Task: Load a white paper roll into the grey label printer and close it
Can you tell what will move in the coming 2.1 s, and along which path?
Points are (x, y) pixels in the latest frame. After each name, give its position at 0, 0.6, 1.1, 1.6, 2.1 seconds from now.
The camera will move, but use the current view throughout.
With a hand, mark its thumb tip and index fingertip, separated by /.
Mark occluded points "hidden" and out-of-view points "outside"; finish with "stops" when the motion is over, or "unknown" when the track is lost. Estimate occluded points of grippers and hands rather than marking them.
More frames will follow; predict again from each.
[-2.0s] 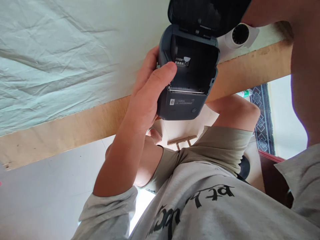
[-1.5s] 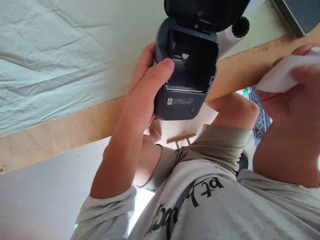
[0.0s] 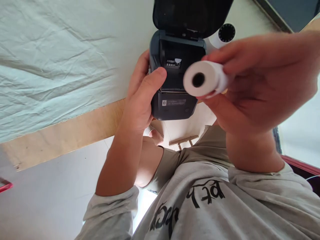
white paper roll with small core: hidden (179, 74) (182, 80) (182, 98) (179, 108)
left hand: (163, 62)/(169, 50) (156, 59)/(160, 38) (179, 91)/(166, 28) (172, 61)/(150, 26) (168, 62)/(178, 58)

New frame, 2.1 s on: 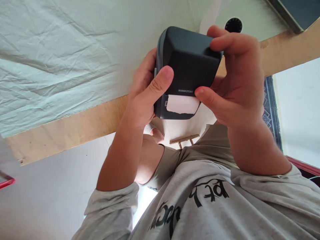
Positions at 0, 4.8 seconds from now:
grey label printer: (186, 72) (175, 76)
white paper roll with small core: (182, 103) (241, 8)
white paper roll with wide black core: (231, 27) (195, 52)
left hand: (173, 55)/(183, 52) (164, 50)/(174, 60)
right hand: (196, 94)/(208, 48) (202, 70)/(200, 45)

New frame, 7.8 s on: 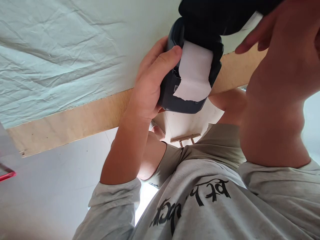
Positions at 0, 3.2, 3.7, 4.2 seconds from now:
white paper roll with small core: hidden (195, 61) (196, 72) (197, 92)
white paper roll with wide black core: (195, 65) (302, 9) stops
left hand: (184, 41)/(197, 53) (186, 45)/(190, 40) (193, 75)/(191, 25) (187, 70)/(195, 14)

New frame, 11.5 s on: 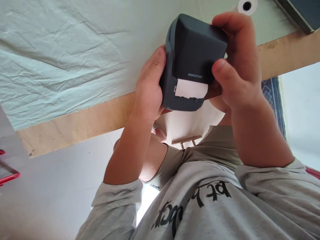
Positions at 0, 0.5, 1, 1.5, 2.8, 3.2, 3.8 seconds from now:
white paper roll with small core: (246, 8) (246, 8) (246, 8) (246, 8) (246, 8) (241, 55) (228, 37)
white paper roll with wide black core: (191, 89) (188, 91) (196, 65) (194, 68) hidden (279, 8) (279, 8)
left hand: (164, 46)/(191, 51) (165, 41)/(179, 57) (175, 50)/(182, 56) (180, 44)/(184, 55) (179, 49)/(185, 52) (182, 47)/(189, 53) (183, 43)/(187, 53)

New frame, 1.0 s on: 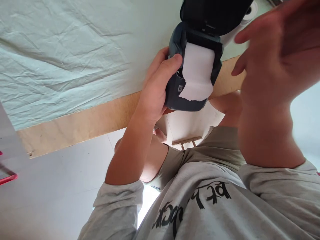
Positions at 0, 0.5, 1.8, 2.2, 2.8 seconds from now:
white paper roll with small core: (245, 17) (245, 17) (245, 17) (242, 56) (232, 38)
white paper roll with wide black core: (198, 65) (196, 68) hidden (278, 11) (278, 11)
left hand: (178, 50)/(185, 57) (183, 45)/(186, 56) (183, 49)/(188, 53) (185, 47)/(192, 54) (186, 44)/(190, 54)
right hand: (280, 13)/(243, 34) (200, 72)/(196, 47) (234, 40)/outside (227, 79)/(235, 47) (218, 72)/(244, 8)

